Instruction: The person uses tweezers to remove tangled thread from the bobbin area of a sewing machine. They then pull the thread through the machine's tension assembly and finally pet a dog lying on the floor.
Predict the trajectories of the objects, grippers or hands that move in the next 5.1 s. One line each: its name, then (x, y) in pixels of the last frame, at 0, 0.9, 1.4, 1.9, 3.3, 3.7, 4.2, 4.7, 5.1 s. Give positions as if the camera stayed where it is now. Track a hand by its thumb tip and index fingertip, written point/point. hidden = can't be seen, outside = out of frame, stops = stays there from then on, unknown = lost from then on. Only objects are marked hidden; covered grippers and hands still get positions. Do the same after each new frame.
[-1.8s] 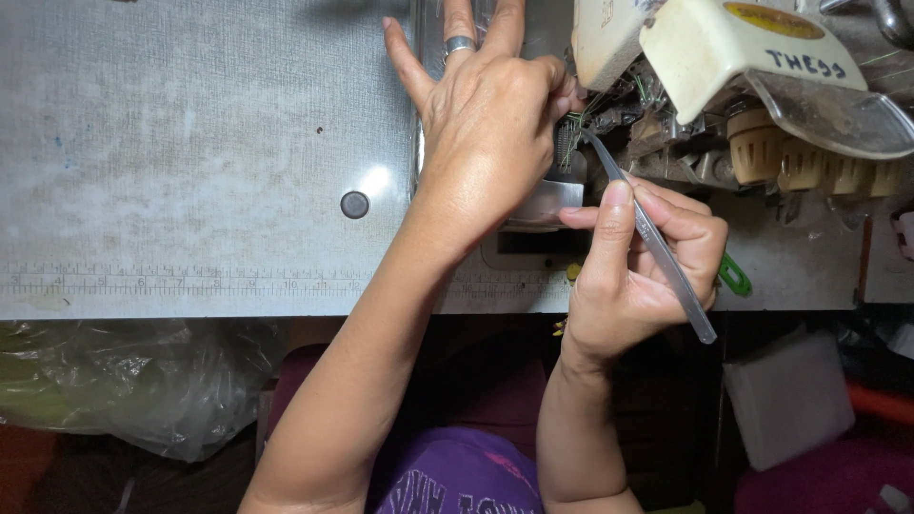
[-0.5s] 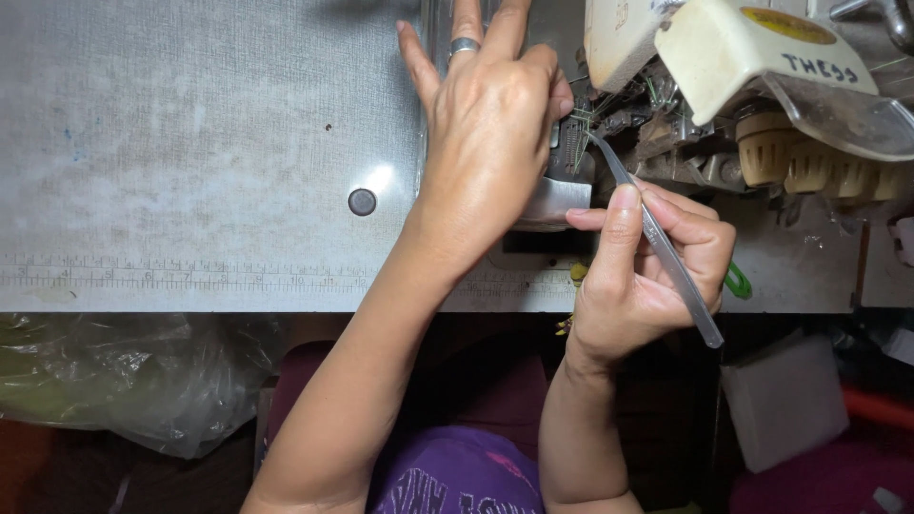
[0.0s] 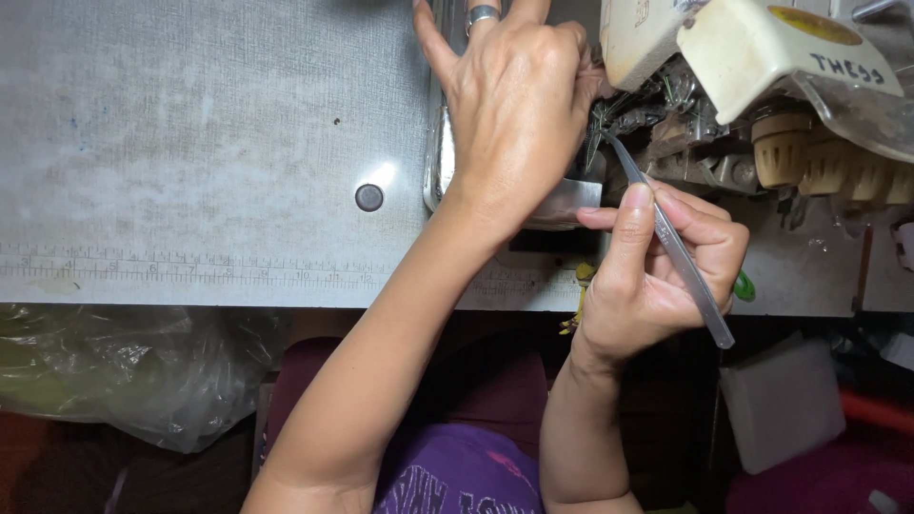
left hand: (577, 60)/(564, 87) (534, 78)/(574, 44) (562, 83)/(587, 93) (559, 86)/(587, 93) (558, 100)/(583, 107) (562, 100)/(585, 107) (567, 101)/(588, 108) (587, 92)/(572, 109) (591, 95)/(572, 111)

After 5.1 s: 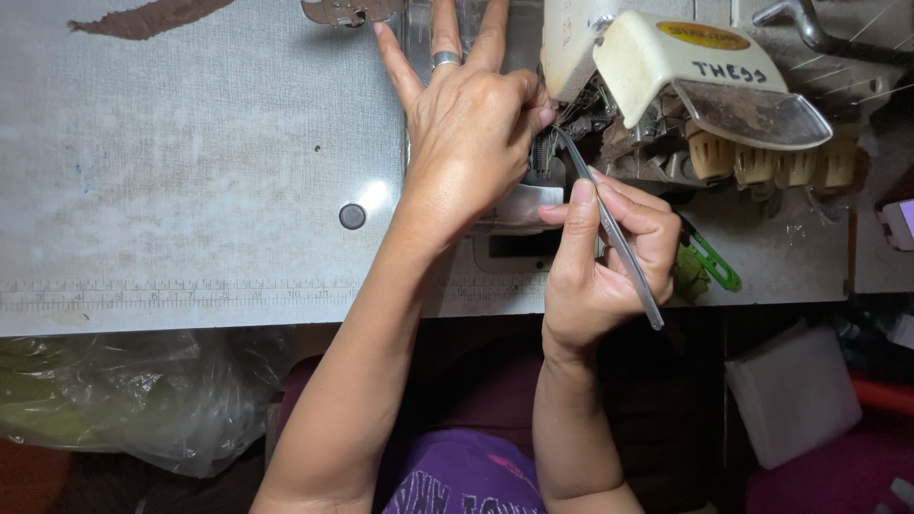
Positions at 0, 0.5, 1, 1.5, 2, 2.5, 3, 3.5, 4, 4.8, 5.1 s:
curved metal tweezers: (613, 228) (612, 229) (612, 231) (613, 235) (626, 269) (659, 326) (694, 341) (645, 328) (613, 309) (636, 284) (611, 256)
green thread strands: (553, 128) (553, 130) (554, 128) (555, 129) (547, 123) (564, 149) (567, 174) (575, 164) (573, 161) (565, 181) (562, 146)
left hand: (546, 107)/(531, 123) (551, 112)/(529, 121) (539, 100)/(524, 114) (542, 106)/(528, 121) (576, 126)/(528, 126) (552, 195)/(524, 204) (566, 247)/(580, 234) (549, 236)/(549, 195) (554, 230)/(553, 189) (478, 139)/(491, 123) (541, 120)/(535, 135)
right hand: (589, 188)/(602, 203) (591, 188)/(601, 203) (589, 192)/(602, 205) (588, 191)/(602, 207) (600, 233)/(618, 245) (634, 292)/(656, 301) (665, 308)/(693, 319) (618, 306)/(645, 312) (592, 287)/(617, 295) (615, 253)/(631, 268) (588, 221)/(600, 233)

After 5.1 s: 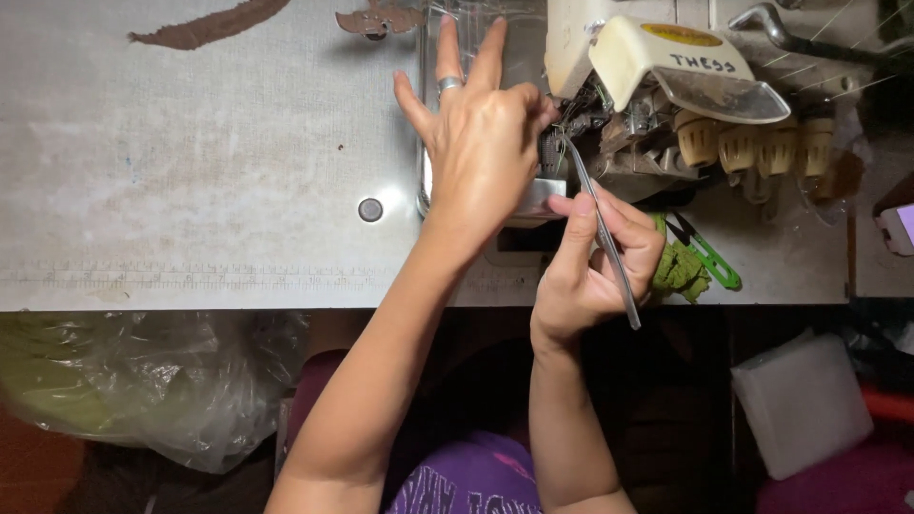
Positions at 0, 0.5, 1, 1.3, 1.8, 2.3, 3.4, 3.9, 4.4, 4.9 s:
curved metal tweezers: (607, 234) (604, 227) (606, 222) (604, 219) (605, 216) (612, 237) (679, 284) (701, 292) (711, 298) (638, 281)
green thread strands: (563, 137) (561, 137) (562, 134) (560, 132) (557, 130) (557, 129) (567, 135) (561, 141) (580, 145) (581, 140)
left hand: (544, 117)/(539, 131) (547, 117)/(540, 131) (547, 117)/(541, 131) (545, 116)/(541, 131) (549, 119)/(542, 130) (524, 112)/(535, 122) (547, 156)/(539, 175) (576, 196)/(567, 190) (589, 210)/(605, 176) (569, 199)/(571, 169)
right hand: (585, 202)/(597, 213) (586, 190)/(593, 204) (587, 186)/(596, 199) (587, 184)/(595, 197) (585, 182)/(594, 194) (594, 204)/(607, 216) (656, 257)/(675, 266) (679, 260)/(701, 269) (685, 271)/(713, 283) (619, 267)/(646, 275)

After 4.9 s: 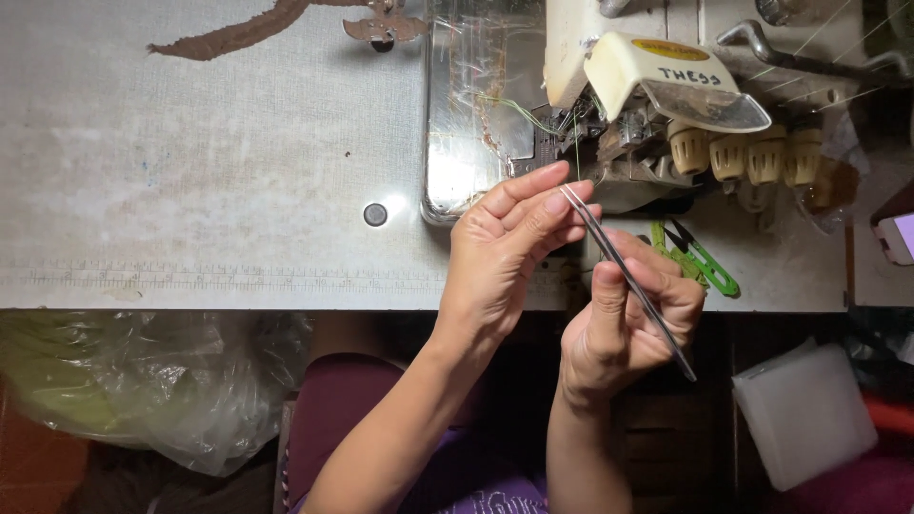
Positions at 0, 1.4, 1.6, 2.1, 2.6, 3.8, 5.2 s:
curved metal tweezers: (630, 281) (638, 274) (619, 296) (616, 301) (637, 273) (601, 228) (611, 241)
green thread strands: (576, 146) (559, 141) (558, 153) (552, 149) (542, 157) (551, 141) (547, 133)
left hand: (564, 202)/(567, 173) (522, 188)/(530, 153) (531, 187)/(538, 184) (541, 185)/(548, 200) (490, 105)/(505, 94) (531, 128)/(537, 135) (510, 113)/(524, 120)
right hand: (612, 268)/(638, 275) (613, 251)/(637, 262) (588, 262)/(615, 275) (584, 275)/(610, 284) (616, 249)/(633, 261) (580, 189)/(590, 205) (591, 210)/(605, 221)

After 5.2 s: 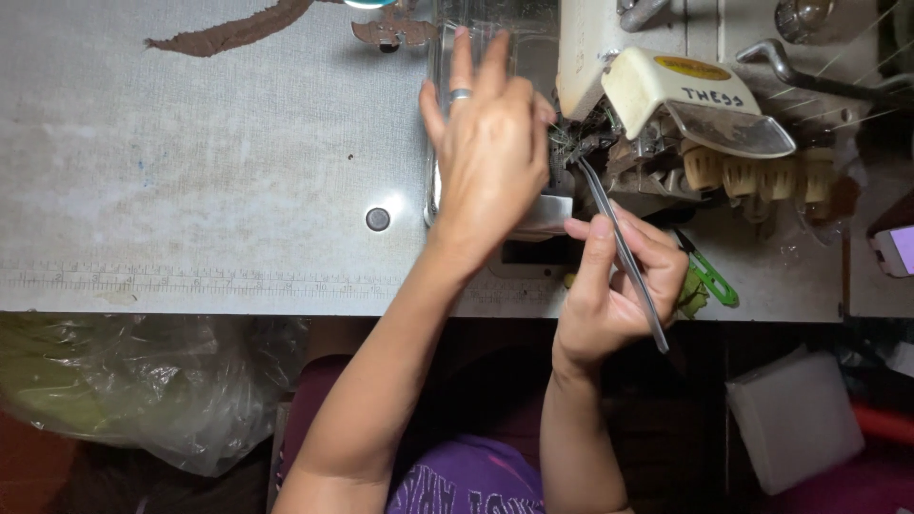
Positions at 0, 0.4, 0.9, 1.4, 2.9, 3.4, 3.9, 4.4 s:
curved metal tweezers: (626, 254) (650, 287) (683, 318) (631, 300) (709, 310) (823, 233) (829, 232) (801, 206)
green thread strands: (560, 140) (532, 122) (558, 134) (558, 132) (551, 130) stops
left hand: (523, 119)/(537, 126) (442, 107)/(458, 110) (537, 168)/(538, 108) (530, 167)/(545, 111) (524, 166)/(528, 94) (526, 165)/(532, 97) stops
right hand: (606, 222)/(621, 233) (628, 255)/(649, 266) (663, 289)/(682, 296) (619, 291)/(629, 292) (681, 296)/(690, 286) (760, 227)/(788, 222) (777, 228)/(789, 223) (760, 210)/(771, 199)

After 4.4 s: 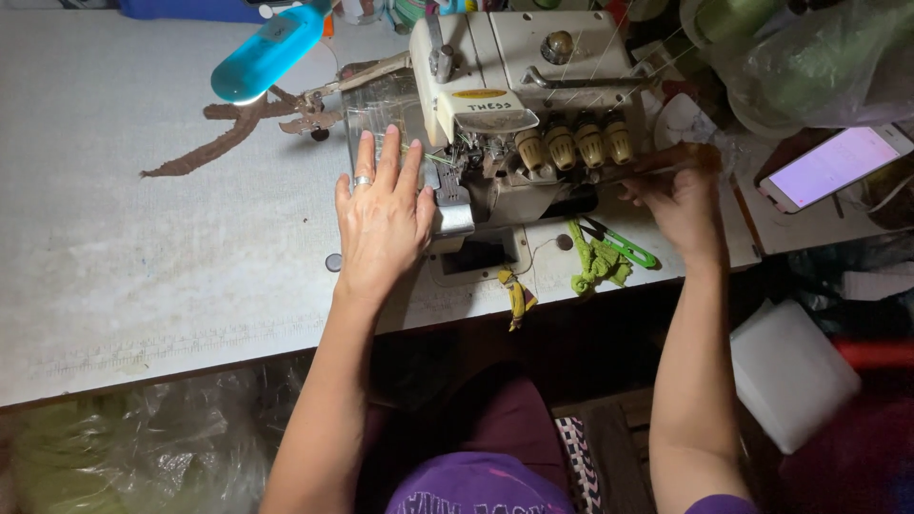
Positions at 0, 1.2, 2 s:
right hand: (623, 183)/(628, 172) (599, 199)/(627, 192) (474, 377)/(525, 310)

